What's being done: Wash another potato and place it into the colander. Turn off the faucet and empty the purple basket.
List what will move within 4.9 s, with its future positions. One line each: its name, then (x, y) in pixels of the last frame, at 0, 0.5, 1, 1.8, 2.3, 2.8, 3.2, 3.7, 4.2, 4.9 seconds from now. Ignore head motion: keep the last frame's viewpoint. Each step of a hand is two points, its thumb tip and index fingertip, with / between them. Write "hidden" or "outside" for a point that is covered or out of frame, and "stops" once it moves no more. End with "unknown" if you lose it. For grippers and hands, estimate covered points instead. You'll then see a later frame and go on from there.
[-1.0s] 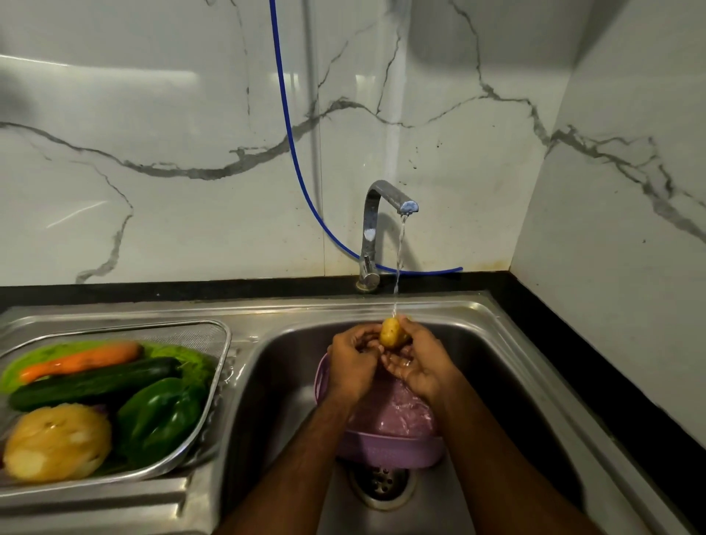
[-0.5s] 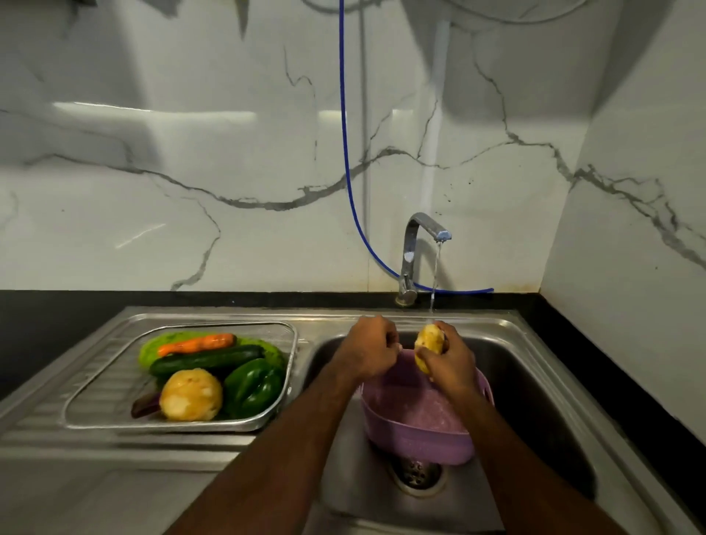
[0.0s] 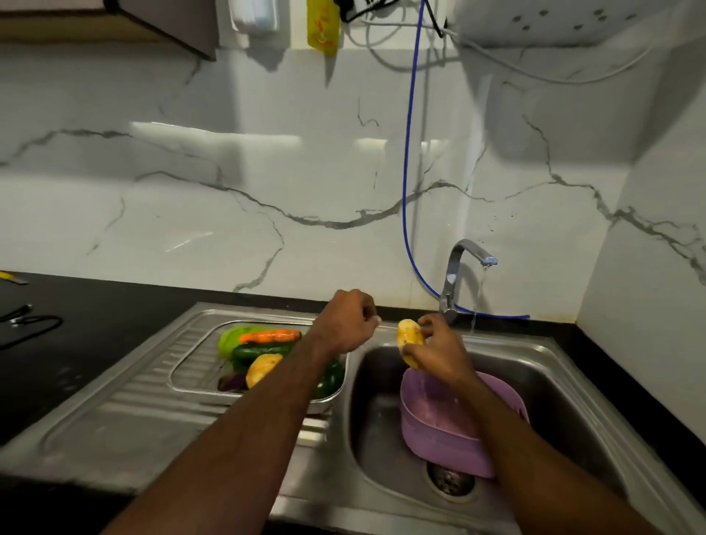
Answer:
small yellow potato: (410, 341) (327, 330) (337, 331) stops
purple plastic basket: (458, 421) (458, 421) (458, 421) (458, 421) (458, 421) (458, 421) (467, 409) (464, 411) (475, 401) (498, 373)
left hand: (380, 316)/(374, 319) (300, 324)/(300, 330) (331, 315)/(333, 320) (439, 333)/(443, 336) (446, 309)/(443, 305) (453, 302)/(452, 302) (409, 371)/(400, 371) (409, 397)/(415, 398) (406, 400)/(411, 387) (451, 343)/(430, 349)
right hand: (399, 351)/(415, 324) (322, 328)/(338, 319) (338, 314)/(340, 316) (457, 369)/(452, 369) (474, 367)/(464, 368) (463, 365)/(457, 368) (513, 386)/(516, 387) (522, 415)/(527, 414) (539, 396)/(534, 425) (520, 430)/(549, 398)

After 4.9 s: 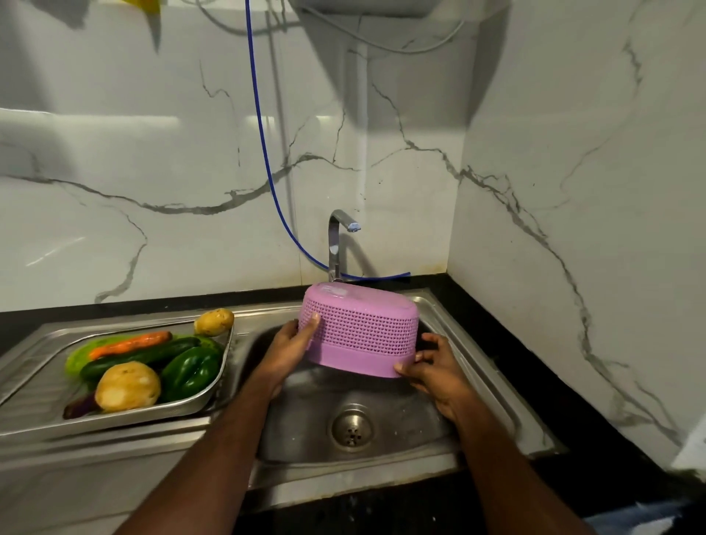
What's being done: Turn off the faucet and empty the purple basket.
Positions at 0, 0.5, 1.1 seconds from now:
purple plastic basket: (360, 329) (404, 313) (472, 306)
left hand: (321, 310)/(312, 320) (376, 296)/(351, 307) (423, 293)/(424, 300)
right hand: (395, 374)/(418, 340) (418, 359)/(446, 347) (485, 347)/(500, 360)

